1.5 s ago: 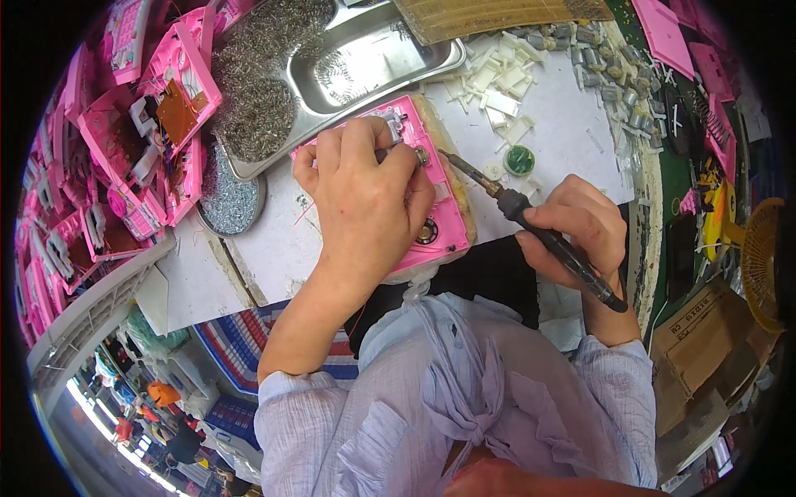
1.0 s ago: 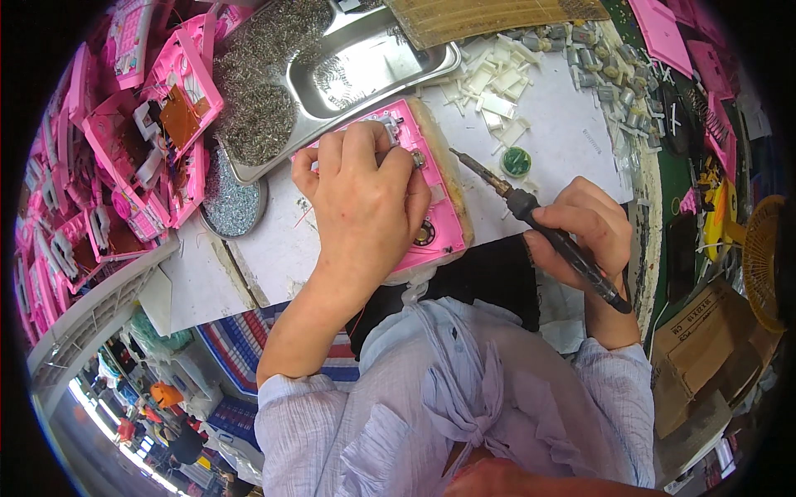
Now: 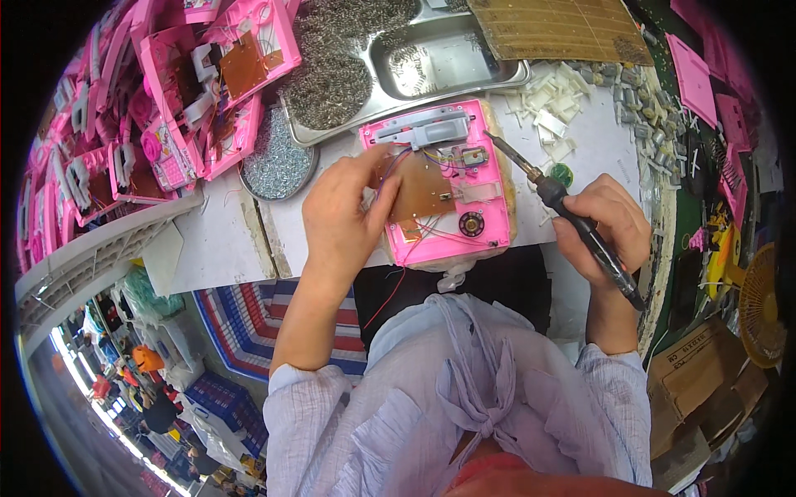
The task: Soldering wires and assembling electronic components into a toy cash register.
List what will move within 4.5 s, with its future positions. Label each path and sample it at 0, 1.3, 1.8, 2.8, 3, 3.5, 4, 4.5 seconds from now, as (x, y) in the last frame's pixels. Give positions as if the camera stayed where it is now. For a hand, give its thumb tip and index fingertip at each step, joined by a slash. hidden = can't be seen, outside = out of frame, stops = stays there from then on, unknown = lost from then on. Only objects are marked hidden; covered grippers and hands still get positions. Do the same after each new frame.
black soldering iron: (570, 216) (489, 132) (484, 126) (551, 196) (541, 216) (526, 213) (535, 208) (528, 200)
left hand: (396, 180)/(388, 155) (425, 147)/(423, 138) (422, 147)/(425, 143) (433, 158)/(423, 161) stops
right hand: (555, 215)/(571, 195) (462, 147)/(457, 97) (450, 140)/(442, 86) (523, 196)/(543, 163) (520, 217)/(529, 192) (502, 211)/(513, 188) (519, 210)/(520, 188) (511, 201)/(509, 180)

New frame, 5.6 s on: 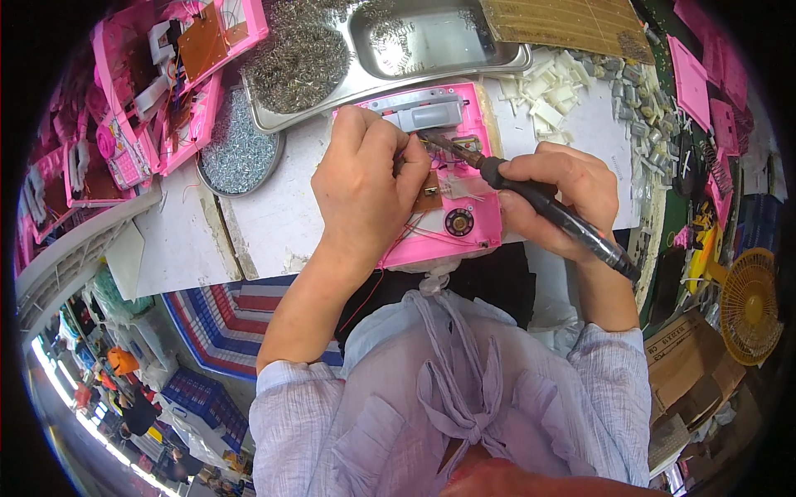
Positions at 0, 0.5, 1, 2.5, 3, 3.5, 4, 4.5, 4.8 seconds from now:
black soldering iron: (531, 195) (562, 220) (590, 217) (581, 270) (565, 264) (575, 266) (586, 268) (581, 269) (578, 271)
left hand: (409, 140)/(396, 147) (411, 140)/(398, 147) (403, 146)/(390, 142) (447, 208)/(450, 197) (447, 207)/(449, 195) (448, 207)/(449, 197) (437, 210)/(443, 196) (437, 215)/(448, 204) (434, 214)/(447, 203)
right hand: (500, 192)/(508, 169) (535, 219)/(554, 192) (563, 214)/(582, 187) (551, 265)/(552, 248) (533, 260)/(532, 245) (546, 263)/(547, 246) (553, 264)/(557, 246) (545, 266)/(549, 249) (540, 266)/(541, 253)

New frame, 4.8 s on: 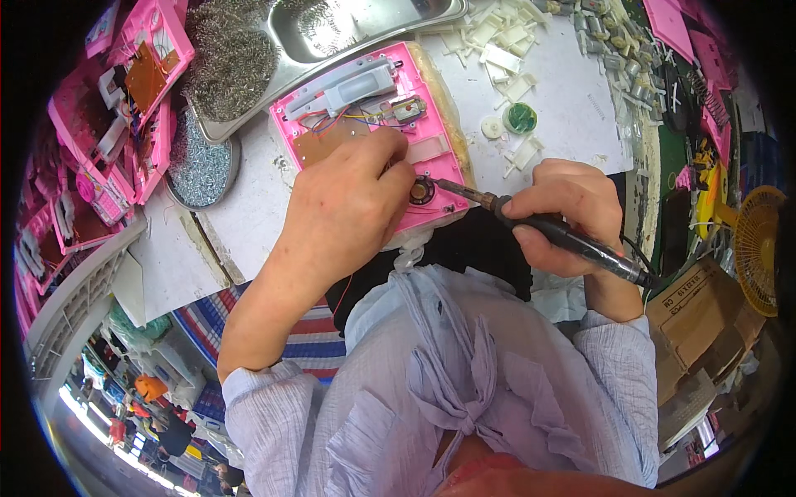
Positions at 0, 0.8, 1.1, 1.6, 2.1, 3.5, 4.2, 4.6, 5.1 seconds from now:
black soldering iron: (541, 224) (531, 212) (552, 214) (592, 211) (700, 242) (734, 135) stops
pink plastic back cover: (669, 25) (669, 25) (669, 25) (669, 25) (669, 25) (669, 25) (669, 25) (655, 3) hidden
left hand: (395, 188)/(405, 173) (398, 188)/(405, 174) (396, 188)/(402, 175) (387, 195)/(403, 172) (364, 192)/(384, 172) (387, 149)/(396, 113) (386, 120)/(384, 110) (385, 100)/(365, 70) (393, 93)/(373, 63)
right hand: (518, 225)/(512, 209) (506, 217)/(498, 195) (517, 211)/(515, 189) (571, 215)/(571, 186) (693, 226)/(698, 205) (416, 106)/(448, 101) (431, 110)/(441, 95) (632, 7)/(649, 10) unknown

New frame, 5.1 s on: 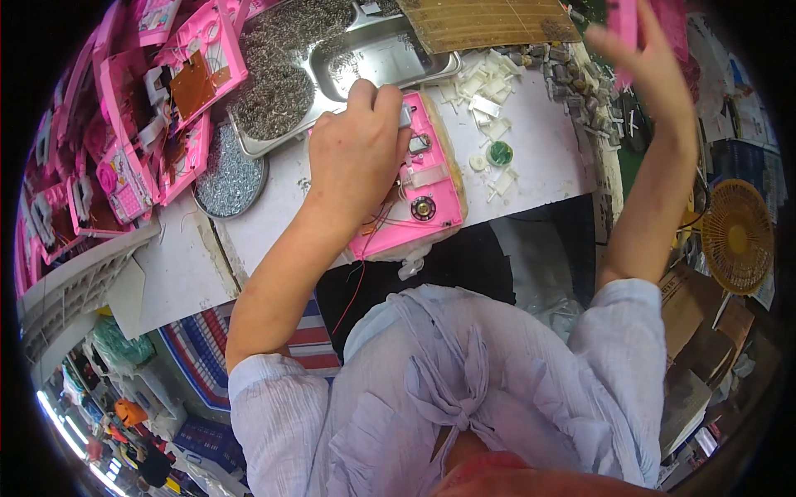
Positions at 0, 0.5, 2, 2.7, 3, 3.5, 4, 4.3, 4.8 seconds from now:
pink plastic back cover: (624, 31) (355, 145) (389, 173) (388, 181) stops
left hand: (400, 133)/(388, 109) (315, 144)/(332, 116) (235, 187)/(227, 186) (220, 187)/(218, 195) (231, 190)/(230, 193) (324, 153)/(314, 161) (324, 169)/(306, 177) (241, 185)/(232, 184) (221, 180)/(219, 197)
right hand: (585, 39)/outside (443, 135)/(436, 58) (447, 192)/(416, 152) (239, 151)/(239, 147) (230, 142)/(232, 137) (420, 99)/(419, 91) (412, 93)/(412, 88) (325, 109)/(317, 100) (233, 163)/(235, 157)

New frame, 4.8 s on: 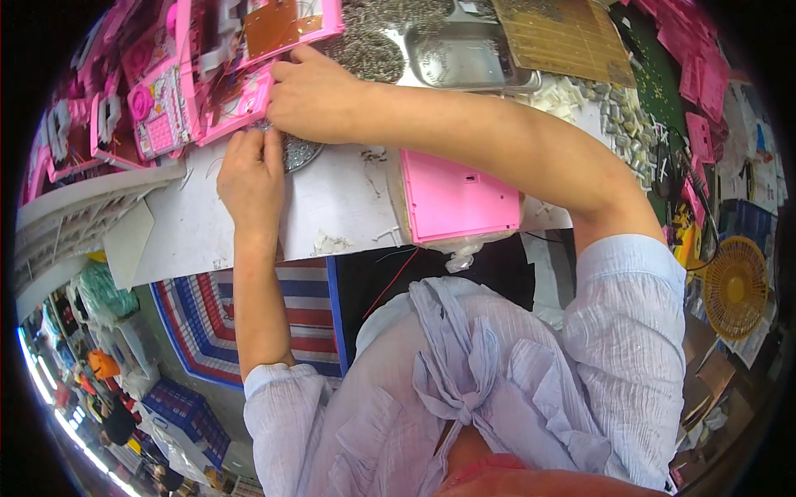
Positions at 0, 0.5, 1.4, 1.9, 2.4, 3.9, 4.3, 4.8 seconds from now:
gray electric screwdriver: hidden hidden hidden hidden hidden (676, 251) (654, 241) (633, 294)
left hand: (274, 130)/(266, 148) (256, 140)/(251, 139) (493, 168)/(489, 159) (411, 155)/(406, 132) (269, 134)/(265, 133) (465, 219)/(437, 216) (472, 213)/(459, 204) (469, 200)/(457, 193)
right hand: (292, 115)/(294, 110) (390, 128)/(398, 112) (498, 211)/(498, 193) (588, 133)/(597, 105) unknown

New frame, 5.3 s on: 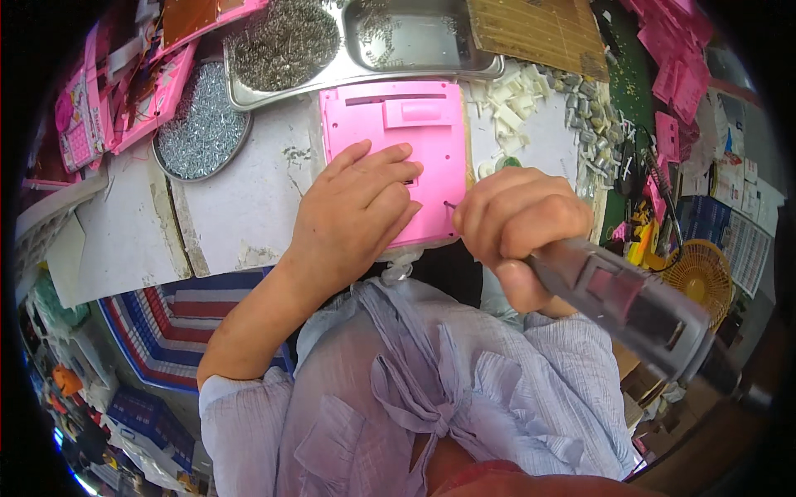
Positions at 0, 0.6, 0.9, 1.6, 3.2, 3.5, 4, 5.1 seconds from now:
gray electric screwdriver: (609, 298) (619, 219) (612, 74) (593, 112) (433, 96) (391, 218) (461, 251) (447, 342)
left hand: (411, 207)/(403, 196) (409, 208)/(396, 205) (409, 213)/(394, 211) (368, 193)/(358, 178) (319, 183)/(308, 180) (332, 203)/(322, 194) (218, 133)/(208, 128) (345, 246)/(343, 226)
right hand: (489, 273)/(510, 248) (481, 194)/(504, 180) (499, 53)/(511, 65) (574, 246)/(480, 129) (365, 208)/(315, 84) (327, 322)/(292, 161) (345, 284)/(344, 196) (361, 360)/(338, 279)

